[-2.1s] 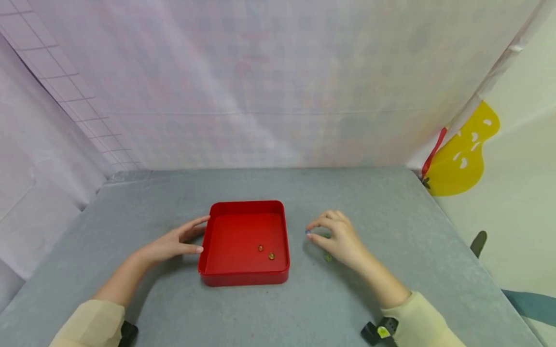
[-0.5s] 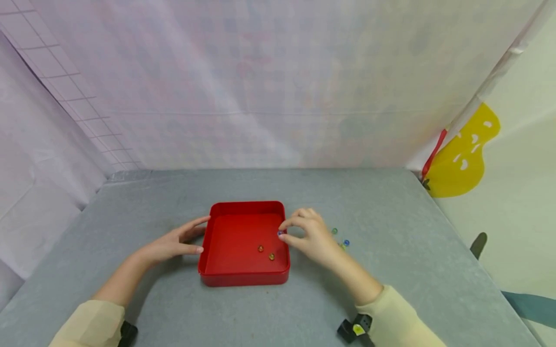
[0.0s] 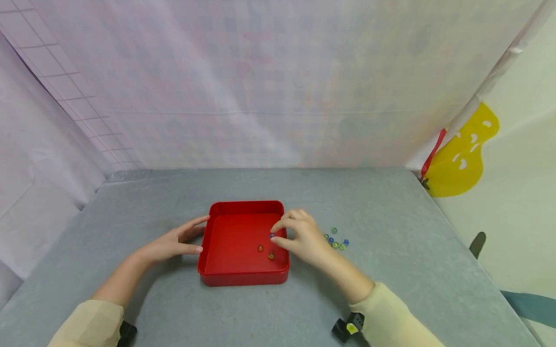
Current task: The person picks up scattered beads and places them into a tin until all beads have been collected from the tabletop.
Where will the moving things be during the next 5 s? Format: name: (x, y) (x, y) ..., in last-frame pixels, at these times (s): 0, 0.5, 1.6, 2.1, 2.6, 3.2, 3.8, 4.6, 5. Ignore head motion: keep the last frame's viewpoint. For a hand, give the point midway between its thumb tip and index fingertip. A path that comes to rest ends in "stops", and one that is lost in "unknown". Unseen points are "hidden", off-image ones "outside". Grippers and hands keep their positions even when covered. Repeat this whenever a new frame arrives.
blue glass bead: (272, 234) (262, 239) (252, 251) stops
right hand: (279, 235) (271, 241) (264, 245) (267, 245) (273, 243) (283, 238) (293, 236) (306, 234) (314, 235)

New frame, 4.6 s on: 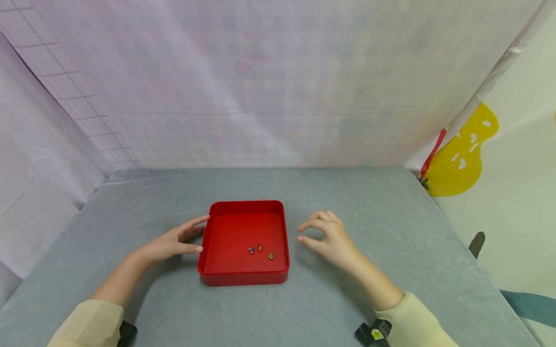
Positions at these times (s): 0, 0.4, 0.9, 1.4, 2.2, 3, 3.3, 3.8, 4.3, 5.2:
right hand: (306, 234) (314, 235) (322, 235) (327, 240) (331, 248) (334, 252) stops

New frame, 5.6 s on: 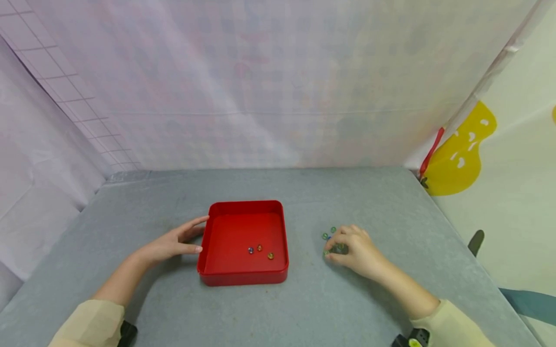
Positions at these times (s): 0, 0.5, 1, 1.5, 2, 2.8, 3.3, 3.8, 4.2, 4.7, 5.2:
yellow-green glass bead: (326, 254) (325, 248) (322, 245) (317, 242) (310, 240) (297, 239) (286, 240) (280, 240) (276, 239) stops
right hand: (333, 253) (331, 248) (329, 244) (324, 241) (317, 240) (303, 239) (294, 240) (287, 239) (283, 239) (280, 238) (280, 235)

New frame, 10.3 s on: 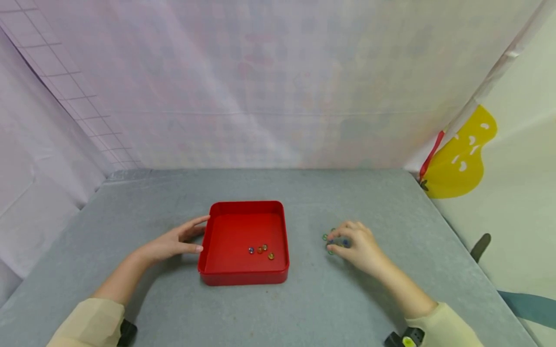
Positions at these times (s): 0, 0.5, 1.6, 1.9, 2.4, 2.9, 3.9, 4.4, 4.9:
green glass bead: (331, 253) (331, 253) (331, 253) (331, 253) (333, 254) (333, 251) (328, 241) (324, 239) (318, 236)
right hand: (334, 243) (337, 248) (338, 252) (339, 253) (339, 254) (339, 250) (334, 242) (330, 239) (324, 236)

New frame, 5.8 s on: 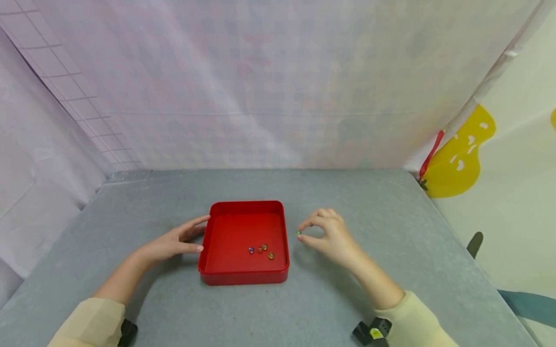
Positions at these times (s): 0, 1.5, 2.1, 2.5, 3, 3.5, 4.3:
green glass bead: (299, 233) (271, 244) (264, 249) (262, 252) (262, 253) (262, 263) (262, 263)
right hand: (305, 233) (279, 242) (273, 249) (270, 252) (270, 252) (269, 252) (279, 248)

